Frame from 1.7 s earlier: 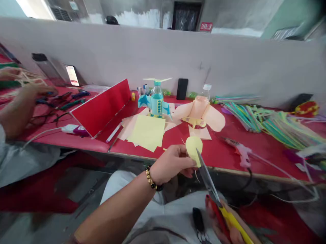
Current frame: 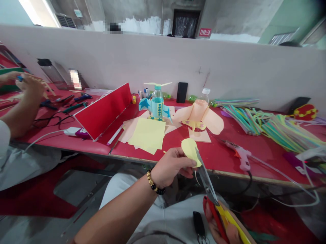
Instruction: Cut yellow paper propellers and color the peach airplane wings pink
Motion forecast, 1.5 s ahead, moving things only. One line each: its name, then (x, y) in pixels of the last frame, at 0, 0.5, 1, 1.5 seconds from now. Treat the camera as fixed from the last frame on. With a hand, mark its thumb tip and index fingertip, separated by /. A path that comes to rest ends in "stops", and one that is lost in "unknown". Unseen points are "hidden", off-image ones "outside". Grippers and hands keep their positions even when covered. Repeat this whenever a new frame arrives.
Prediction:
scissors with red and yellow handles: (215, 199) (213, 198) (222, 190) (231, 181)
left hand: (200, 163)/(198, 163) (200, 163)/(199, 162) (204, 161)/(201, 162) (207, 165)/(201, 168)

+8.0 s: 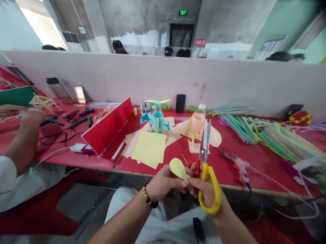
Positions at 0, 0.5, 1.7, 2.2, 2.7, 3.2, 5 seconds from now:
scissors with red and yellow handles: (203, 160) (195, 157) (194, 156) (198, 152) (200, 154) (203, 154) (199, 187)
yellow paper propeller cutout: (180, 170) (175, 163) (177, 161) (178, 157) (181, 158) (183, 158) (180, 146)
left hand: (189, 184)/(193, 174) (185, 174)/(185, 159) (178, 154)/(175, 159) (182, 160)/(170, 152) (185, 165)/(172, 151) (186, 166)/(174, 151) (185, 156)/(174, 143)
right hand: (188, 176)/(191, 170) (179, 169)/(188, 164) (181, 167)/(191, 163) (183, 164)/(191, 160) (185, 165)/(192, 161) (188, 164)/(192, 162) (203, 203)/(193, 189)

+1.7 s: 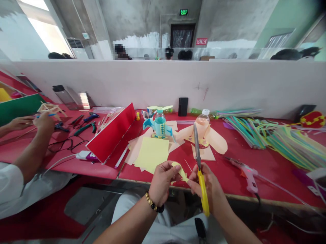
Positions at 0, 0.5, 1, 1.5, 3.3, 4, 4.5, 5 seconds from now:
scissors with red and yellow handles: (199, 167) (203, 163) (205, 164) (208, 165) (204, 199) (205, 199) (206, 200) (208, 202)
yellow paper propeller cutout: (181, 171) (182, 168) (185, 168) (188, 168) (184, 157) stops
left hand: (182, 165)/(179, 170) (187, 171)/(173, 162) (190, 176)/(176, 161) (191, 178)/(178, 161) (190, 168)/(177, 153) (190, 168)/(178, 154) (189, 169)/(179, 154) (188, 169)/(179, 153)
right hand: (186, 179)/(196, 175) (187, 175)/(195, 171) (189, 177)/(197, 171) (193, 176)/(197, 172) (210, 220)/(198, 201) (210, 219)/(198, 203) (215, 221)/(202, 213) (218, 224)/(204, 216)

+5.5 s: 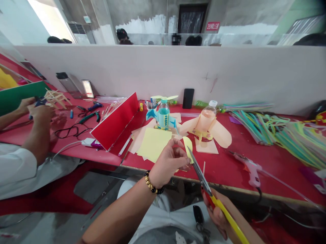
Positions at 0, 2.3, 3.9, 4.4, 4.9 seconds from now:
left hand: (193, 159)/(183, 148) (189, 155)/(183, 152) (190, 157)/(185, 158) (191, 153)/(186, 156) (191, 151)/(184, 156)
right hand: (219, 212)/(204, 203) (201, 204)/(209, 201) (213, 206)/(208, 210) (211, 206)/(208, 208) (212, 205)/(207, 212)

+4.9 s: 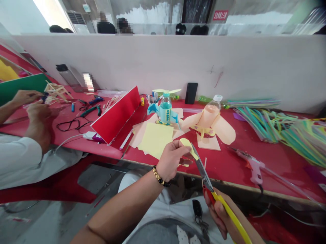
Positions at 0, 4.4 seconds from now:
yellow paper propeller cutout: (188, 146) (193, 159)
left hand: (194, 147)/(185, 151) (200, 157)/(192, 158)
right hand: (213, 201)/(207, 206) (222, 207)/(213, 203)

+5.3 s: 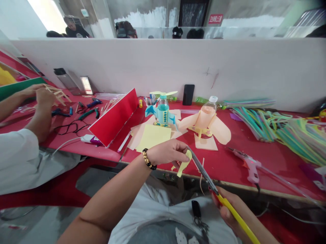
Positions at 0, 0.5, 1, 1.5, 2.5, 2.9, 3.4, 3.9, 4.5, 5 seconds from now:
scissors with red and yellow handles: (215, 191) (220, 189) (205, 162) (199, 155) stops
yellow paper propeller cutout: (185, 163) (186, 162) (188, 151) (192, 151) (196, 144) (187, 140) (189, 141) (197, 129) (193, 145) (192, 146)
left hand: (190, 161)/(185, 161) (193, 161)/(181, 159) (192, 152)/(188, 150) (196, 159)/(195, 153) (194, 144)/(189, 144) (192, 139)/(184, 135) (196, 143)/(187, 138) (203, 129)/(195, 120) (194, 149)/(193, 148) (193, 148)/(190, 149)
right hand: (221, 206)/(216, 204) (224, 202)/(217, 202) (209, 170)/(213, 166) (197, 148)/(197, 150) (200, 140)/(202, 147) (198, 147)/(202, 151) (194, 148)/(196, 154) (204, 134)/(208, 140) (193, 148)/(196, 152) (191, 147)/(195, 151)

